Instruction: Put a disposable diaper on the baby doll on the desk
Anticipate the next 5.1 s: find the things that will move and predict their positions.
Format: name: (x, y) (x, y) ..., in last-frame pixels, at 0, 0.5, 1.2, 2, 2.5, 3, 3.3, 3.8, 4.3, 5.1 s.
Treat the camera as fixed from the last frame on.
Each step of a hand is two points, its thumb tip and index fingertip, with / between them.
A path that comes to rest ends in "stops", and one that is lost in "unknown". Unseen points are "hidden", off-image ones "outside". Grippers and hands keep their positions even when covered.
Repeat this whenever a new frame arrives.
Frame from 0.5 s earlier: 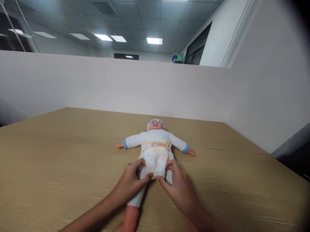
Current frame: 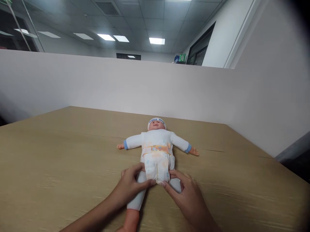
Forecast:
left hand: (154, 181)/(152, 172) (154, 185)/(151, 173) (151, 191)/(150, 167) (148, 184)/(153, 171) (147, 184)/(151, 175) (146, 178)/(152, 170) (145, 170)/(144, 171) (151, 148)/(151, 147) (145, 143)/(145, 141) (142, 145)/(143, 145)
right hand: (163, 181)/(166, 175) (163, 181)/(164, 181) (162, 180)/(163, 180) (162, 183)/(168, 185) (162, 185)/(164, 183) (166, 187)/(162, 177) (180, 180)/(170, 173) (170, 154)/(172, 154) (176, 149)/(174, 152) (180, 152)/(178, 146)

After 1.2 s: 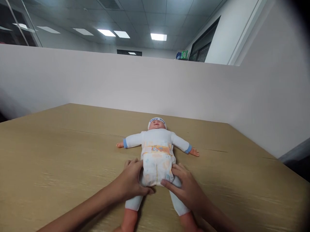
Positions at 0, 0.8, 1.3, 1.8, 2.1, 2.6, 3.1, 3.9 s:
left hand: (152, 191)/(151, 166) (148, 184)/(154, 171) (148, 185)/(152, 176) (146, 178)/(152, 170) (145, 170)/(144, 171) (152, 147)/(152, 146) (145, 142)/(146, 140) (143, 144)/(143, 143)
right hand: (162, 180)/(164, 180) (163, 184)/(169, 186) (163, 186)/(165, 183) (167, 188)/(163, 177) (182, 182)/(171, 174) (171, 154)/(173, 154) (177, 149)/(176, 151) (182, 152)/(179, 145)

